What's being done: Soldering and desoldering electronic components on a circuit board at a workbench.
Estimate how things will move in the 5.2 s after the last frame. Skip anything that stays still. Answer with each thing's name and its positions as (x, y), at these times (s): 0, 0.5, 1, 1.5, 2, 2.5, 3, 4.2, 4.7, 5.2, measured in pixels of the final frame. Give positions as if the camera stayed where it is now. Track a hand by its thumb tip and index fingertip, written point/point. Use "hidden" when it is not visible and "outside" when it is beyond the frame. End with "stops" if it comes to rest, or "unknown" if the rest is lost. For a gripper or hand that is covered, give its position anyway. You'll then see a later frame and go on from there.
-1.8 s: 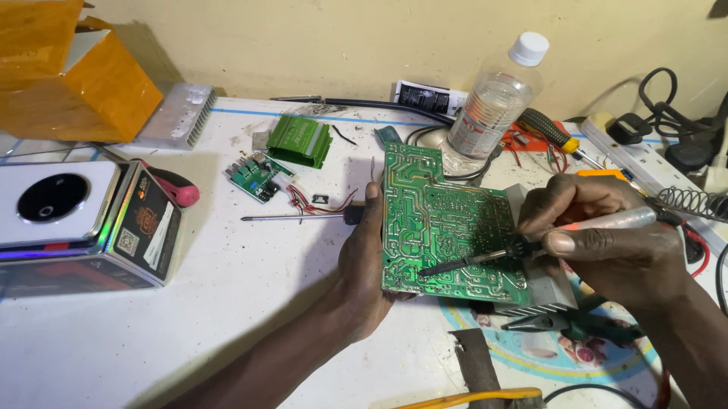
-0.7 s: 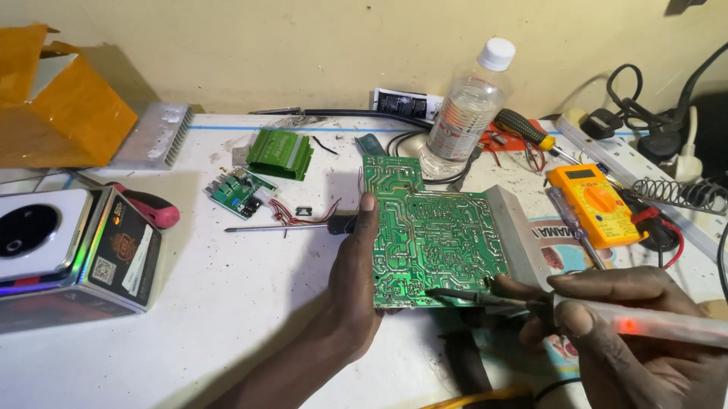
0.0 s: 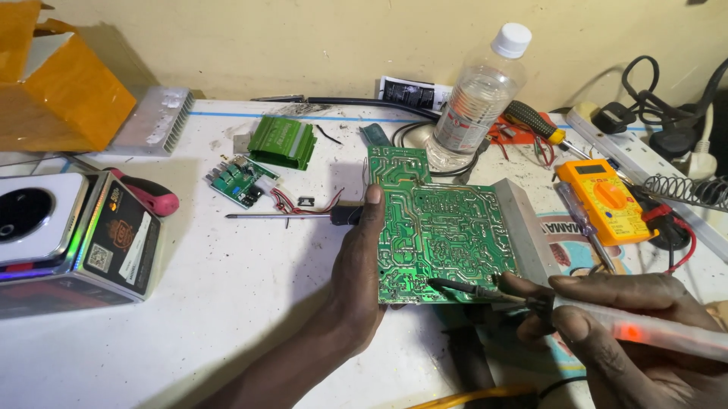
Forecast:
soldering iron with translucent handle: (582, 317) (582, 321) (591, 324) (592, 327) (598, 324) (590, 340) (579, 357) (569, 364) stops
left hand: (369, 191)/(374, 190) (371, 192)/(393, 182) (387, 192)/(396, 175) (388, 193)/(400, 181) (388, 195)/(399, 182) (387, 196)/(395, 181) stops
right hand: (567, 314)/(564, 291) (567, 325)/(555, 289) (570, 323)/(550, 287) (576, 326)/(565, 291) (589, 323)/(585, 301) (566, 327)/(536, 278) (601, 390)/(563, 314) (568, 361)/(543, 300) (564, 369)/(544, 315) (571, 372)/(552, 314)

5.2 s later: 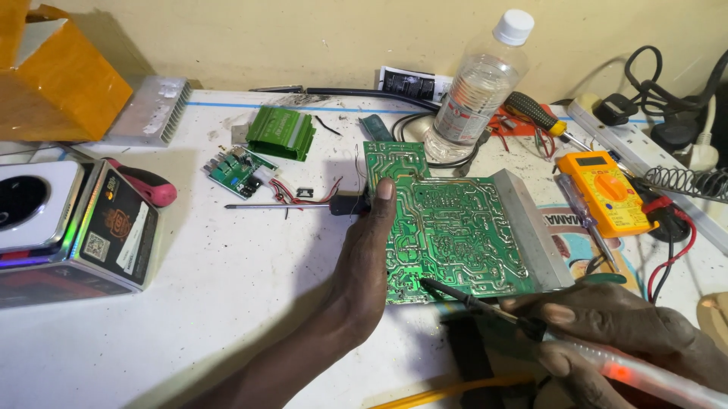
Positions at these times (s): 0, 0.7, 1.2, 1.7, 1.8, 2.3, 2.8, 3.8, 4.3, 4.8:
large green circuit board with heatsink: (448, 233) (448, 234) (447, 234) (448, 233) (449, 233) (449, 233) (448, 233) (450, 232) (460, 235) (522, 207)
soldering iron with translucent handle: (566, 344) (574, 332) (575, 329) (581, 322) (575, 323) (568, 343) (561, 348) (560, 349) (587, 303) (651, 277)
left hand: (384, 187)/(392, 174) (383, 187)/(393, 175) (385, 187)/(395, 177) (385, 186)/(398, 175) (385, 187)/(396, 175) (385, 188)/(394, 174) (385, 188)/(396, 176) (388, 186)/(405, 173) (391, 188)/(383, 180) (534, 196)/(506, 211)
right hand: (569, 358)/(552, 300) (564, 357)/(567, 306) (571, 353)/(566, 297) (570, 328)/(583, 288) (559, 332)/(581, 294) (556, 343)/(561, 306) (555, 354)/(557, 315) (558, 363)/(548, 306) (521, 316)/(540, 260) (586, 298)/(625, 236)

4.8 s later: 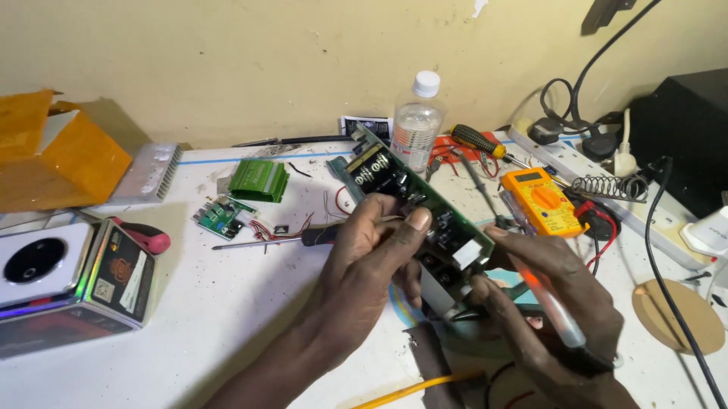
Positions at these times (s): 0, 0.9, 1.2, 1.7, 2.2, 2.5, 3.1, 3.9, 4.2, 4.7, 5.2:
large green circuit board with heatsink: (423, 222) (480, 201) (474, 210) (408, 212) (449, 233) (453, 232) (454, 219) (448, 228) (470, 234) (500, 226) (536, 224)
soldering iron with translucent handle: (519, 264) (594, 233) (621, 233) (650, 225) (528, 241) (517, 242) (564, 222) outside (676, 245) (602, 204) (631, 188)
clear-handled tester screwdriver: hidden hidden hidden hidden hidden hidden (526, 209) (562, 176) (470, 196) (495, 220) (465, 220)
left hand: (424, 213)/(417, 225) (499, 183)/(467, 205) (485, 162)/(469, 189) (416, 166)/(398, 153) (416, 172)/(458, 158) (436, 204)/(458, 174) (457, 218)/(445, 187) (477, 219)/(463, 170) (451, 183)/(445, 167) (440, 186)/(447, 196) (443, 190)/(440, 189)
right hand: (480, 287)/(496, 235) (538, 239)/(581, 191) (559, 253)/(601, 193) (618, 211)/(622, 181) (517, 278)/(497, 209) (499, 271)/(492, 215) (553, 240)/(543, 205) (655, 185)/outside (571, 258)/(636, 186) (542, 272)/(589, 173) (642, 227)/(609, 157)

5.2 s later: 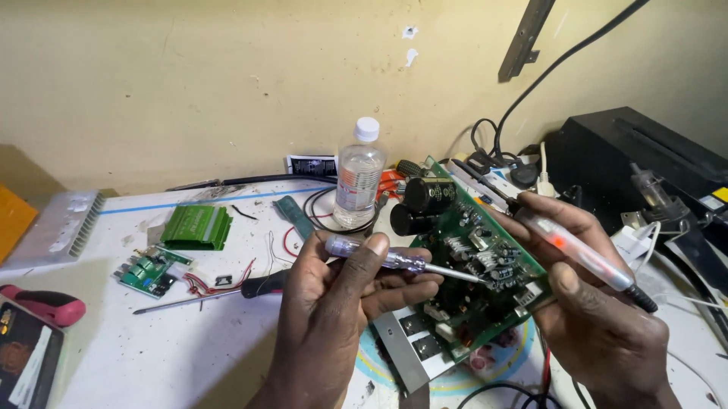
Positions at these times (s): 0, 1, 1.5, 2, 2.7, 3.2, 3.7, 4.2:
large green circuit board with heatsink: (469, 267) (462, 251) (470, 273) (465, 273) (468, 278) (468, 278) (468, 282) (468, 286)
soldering iron with translucent handle: (544, 231) (556, 237) (592, 243) (576, 242) (583, 247) (578, 247) (580, 248) (568, 261)
clear-handled tester screwdriver: (407, 262) (448, 317) (440, 307) (449, 301) (454, 296) (457, 298) (465, 302) (438, 296)
left hand: (380, 239)/(378, 236) (453, 335)/(452, 289) (452, 318)/(458, 298) (453, 298)/(458, 292) (472, 297)/(462, 290) (470, 292)/(454, 288) (479, 297)/(473, 293) (458, 296)/(445, 295)
right hand: (555, 269)/(524, 200) (561, 227)/(531, 215) (566, 226)/(549, 215) (556, 231)/(544, 216) (554, 231)/(539, 220) (554, 234)/(534, 222) (556, 238)/(535, 225) (540, 254)/(522, 238)

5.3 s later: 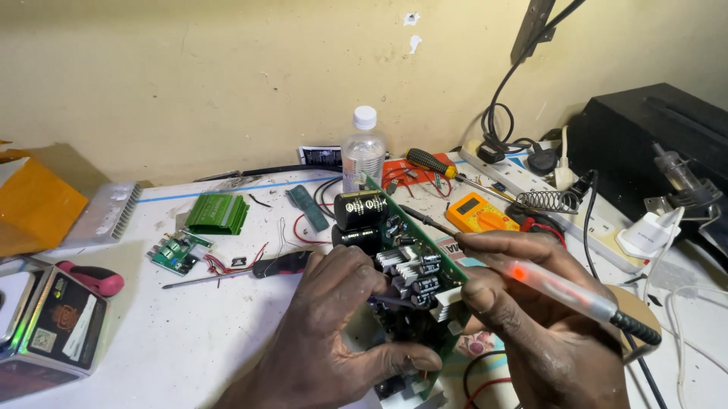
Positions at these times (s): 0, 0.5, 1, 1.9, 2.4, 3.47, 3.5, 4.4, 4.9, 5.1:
large green circuit board with heatsink: (409, 278) (395, 275) (354, 291) (347, 289) (350, 291) (355, 284) (355, 284) (358, 275) (377, 251) (383, 251)
soldering iron with translucent handle: (507, 267) (495, 275) (477, 259) (485, 321) (488, 321) (486, 316) (486, 316) (487, 311) (487, 286) (493, 286)
left hand: (434, 364)/(390, 308) (420, 360)/(394, 303) (373, 356)/(344, 316) (365, 340)/(345, 317) (364, 344)/(340, 323) (368, 340)/(358, 305) (367, 341)/(358, 305) (377, 336)/(364, 295) (400, 311)/(388, 264) (405, 311)/(384, 268)
right hand: (472, 286)/(470, 243) (449, 315)/(459, 249) (504, 261)/(459, 217) (512, 313)/(485, 305) (511, 317)/(486, 310) (507, 302)/(483, 300) (507, 303)/(484, 299) (508, 300)/(487, 295) (508, 280)/(504, 286) (511, 281)/(506, 282)

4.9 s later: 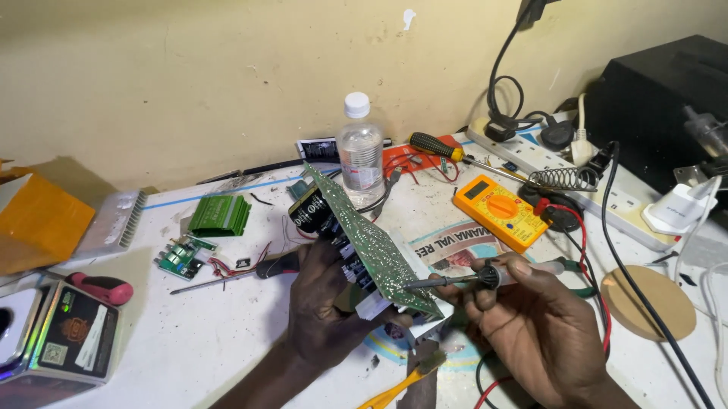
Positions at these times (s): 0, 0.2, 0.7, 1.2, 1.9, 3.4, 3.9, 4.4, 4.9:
left hand: (395, 310)/(383, 261) (403, 310)/(378, 265) (410, 317)/(379, 266) (407, 313)/(383, 266) (397, 300)/(378, 264) (405, 308)/(380, 266) (407, 312)/(379, 264) (401, 303)/(377, 264) (407, 319)/(376, 267)
right hand: (514, 269)/(509, 275) (517, 269)/(512, 272) (513, 270)/(506, 272) (514, 270)/(503, 267) (512, 271)/(496, 267) (512, 274)/(497, 265) (513, 274)/(498, 265) (520, 271)/(509, 266) (516, 273)/(507, 274)

